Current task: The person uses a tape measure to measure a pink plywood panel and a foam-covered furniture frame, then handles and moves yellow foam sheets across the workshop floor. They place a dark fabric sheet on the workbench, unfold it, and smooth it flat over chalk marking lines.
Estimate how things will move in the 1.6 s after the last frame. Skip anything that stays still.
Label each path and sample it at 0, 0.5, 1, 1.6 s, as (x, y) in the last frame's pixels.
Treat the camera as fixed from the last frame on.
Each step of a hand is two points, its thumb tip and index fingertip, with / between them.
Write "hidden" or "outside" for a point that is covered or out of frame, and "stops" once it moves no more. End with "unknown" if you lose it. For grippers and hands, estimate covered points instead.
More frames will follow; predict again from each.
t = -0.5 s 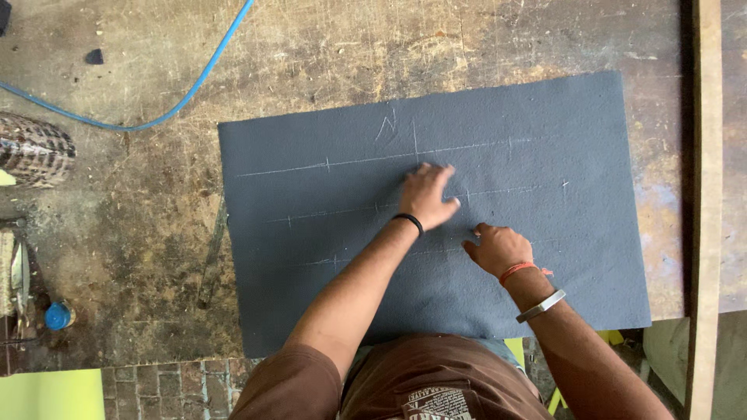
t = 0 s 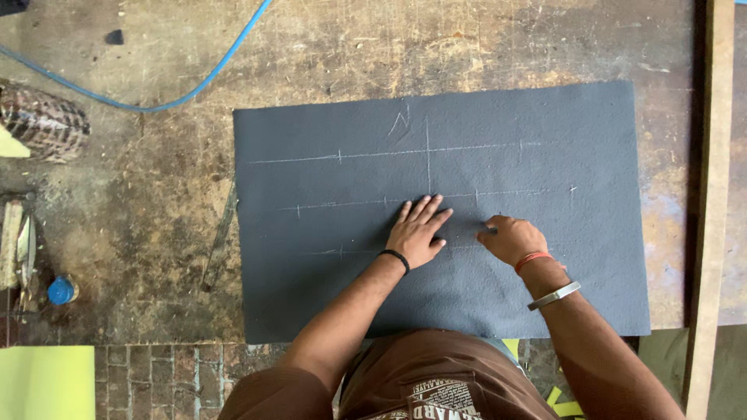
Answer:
small piece of tailor's chalk: (488, 226) (478, 219) (472, 211) hidden
left hand: (441, 241)/(447, 208) (349, 241)/(336, 216) (346, 276)/(337, 252) (386, 330)/(375, 309)
right hand: (478, 238)/(488, 225) (465, 242)/(484, 223) (458, 238)/(478, 214) (457, 262)/(456, 233)

